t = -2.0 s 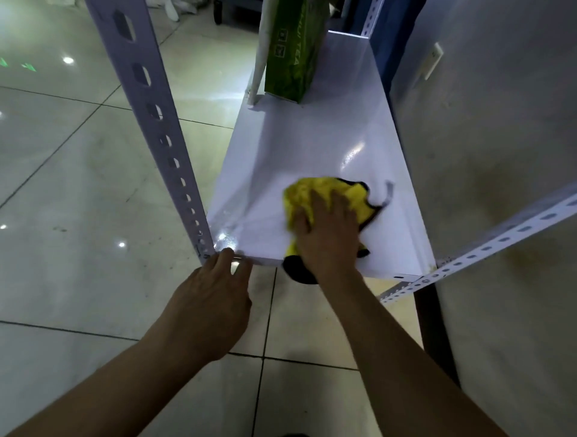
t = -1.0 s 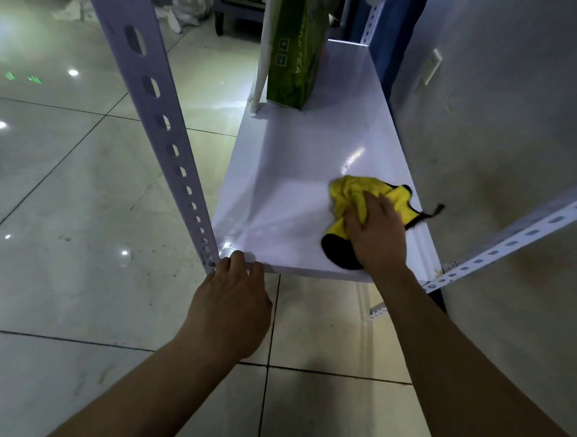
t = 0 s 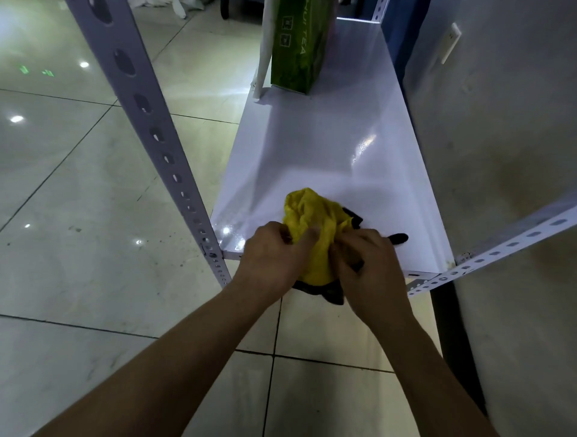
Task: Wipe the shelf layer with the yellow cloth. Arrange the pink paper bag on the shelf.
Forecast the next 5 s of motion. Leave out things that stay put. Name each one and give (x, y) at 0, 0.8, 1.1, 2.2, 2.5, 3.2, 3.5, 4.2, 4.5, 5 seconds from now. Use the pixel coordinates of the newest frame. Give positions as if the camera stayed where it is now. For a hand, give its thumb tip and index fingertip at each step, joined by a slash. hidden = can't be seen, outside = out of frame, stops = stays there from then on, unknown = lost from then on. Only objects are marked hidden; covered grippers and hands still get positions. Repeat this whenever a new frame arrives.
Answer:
yellow cloth with black trim: (317, 239) (344, 386) (390, 364) hidden hidden hidden hidden hidden hidden hidden
left hand: (315, 227)/(297, 249) (422, 377)/(377, 343) unknown
right hand: (335, 251)/(330, 243) outside/(545, 312) unknown

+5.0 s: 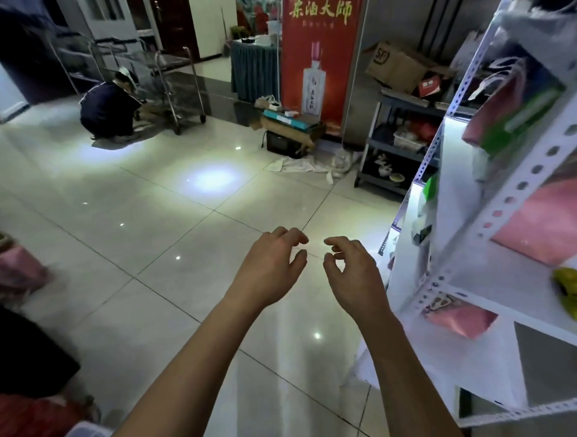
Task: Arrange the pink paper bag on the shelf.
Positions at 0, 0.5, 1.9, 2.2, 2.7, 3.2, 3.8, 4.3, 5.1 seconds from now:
left hand: (298, 246)/(301, 235) (254, 191)/(257, 187) (315, 101)/(321, 101) (346, 94)/(352, 96) (389, 76)/(395, 78) (430, 36)/(439, 37) (461, 39)/(469, 39) (448, 78)/(454, 82) (443, 92)/(452, 92)
right hand: (325, 253)/(320, 239) (282, 196)/(280, 188) (331, 117)/(335, 114) (363, 110)/(367, 109) (405, 81)/(411, 80) (444, 36)/(450, 34) (483, 35)/(487, 31) (472, 95)/(476, 96) (469, 107)/(469, 109)

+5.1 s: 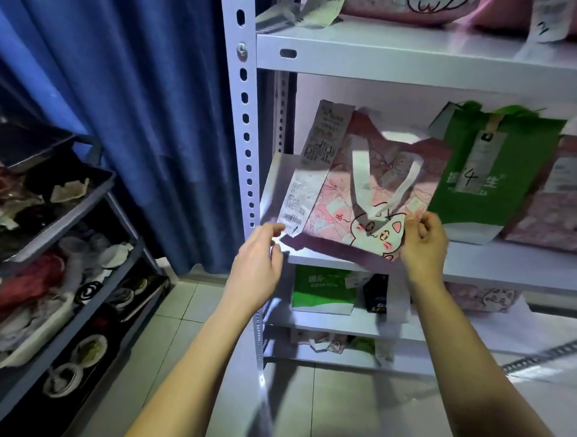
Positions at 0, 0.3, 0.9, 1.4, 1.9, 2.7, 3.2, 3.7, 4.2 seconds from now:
pink patterned cat bag, receipt marked 1: (365, 185) (381, 205) (434, 187) (408, 120) (381, 144) (375, 175) (369, 255) (408, 436) outside
pink patterned cat bag, receipt marked 3: (406, 9) (406, 9) (406, 9) (406, 9) outside outside outside outside outside
left hand: (274, 245)/(285, 229) (293, 230)/(306, 224) (327, 177)/(358, 188) (276, 107)/(308, 110) (262, 129)/(293, 124) (255, 161)/(286, 166) (243, 240)/(272, 252) outside outside
right hand: (412, 216)/(409, 217) (449, 236)/(443, 232) (554, 215)/(548, 210) outside outside outside outside outside outside

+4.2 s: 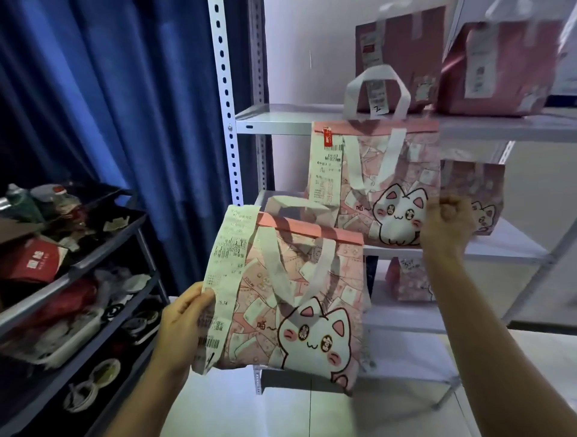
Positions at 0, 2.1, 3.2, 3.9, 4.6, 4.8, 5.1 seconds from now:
pink patterned cat bag, receipt marked 1: (286, 296) (307, 200) (297, 194) stops
pink patterned cat bag, receipt marked 3: (376, 184) (387, 212) (375, 206) (488, 112) (449, 71) (427, 72) (429, 70)
left hand: (210, 293)/(228, 295) (270, 206)/(270, 205) (316, 204)/(328, 200) (412, 111)/(421, 100) (400, 75)/(396, 70) (389, 68)/(387, 66) (395, 64)/(397, 60)
right hand: (435, 197)/(439, 200) (435, 225)/(438, 227) (432, 233)/(434, 235) (564, 139)/(568, 140) (511, 75)/(512, 78) (491, 70)/(490, 73) (498, 66)/(493, 71)

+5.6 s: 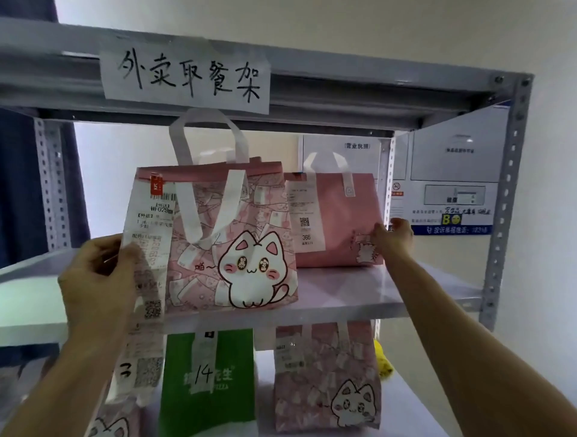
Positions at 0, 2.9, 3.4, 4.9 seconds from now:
plain pink bag, receipt marked 366: (334, 220) hidden hidden (420, 287)

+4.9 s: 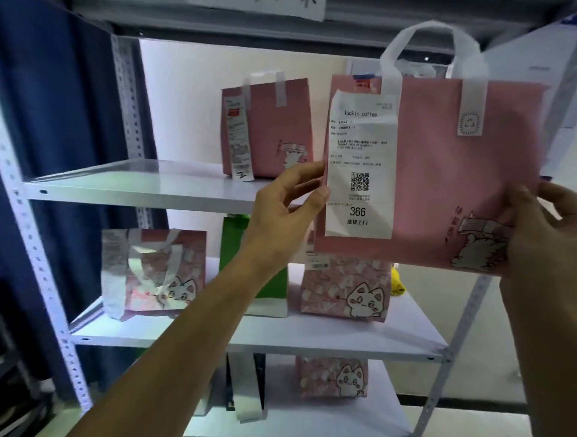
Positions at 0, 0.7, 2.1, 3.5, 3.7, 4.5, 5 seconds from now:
pink patterned cat bag, receipt marked 1: (155, 272) (155, 272) (162, 268) hidden (152, 159) (145, 118) (157, 122)
plain pink bag, receipt marked 366: (431, 173) (173, 201) (30, 377) hidden outside (91, 299) (119, 289)
left hand: (315, 190)/(321, 168) (54, 218)/(68, 212) outside unknown
right hand: (523, 175)/(526, 176) (266, 204)/(263, 208) (183, 274)/(192, 267) unknown

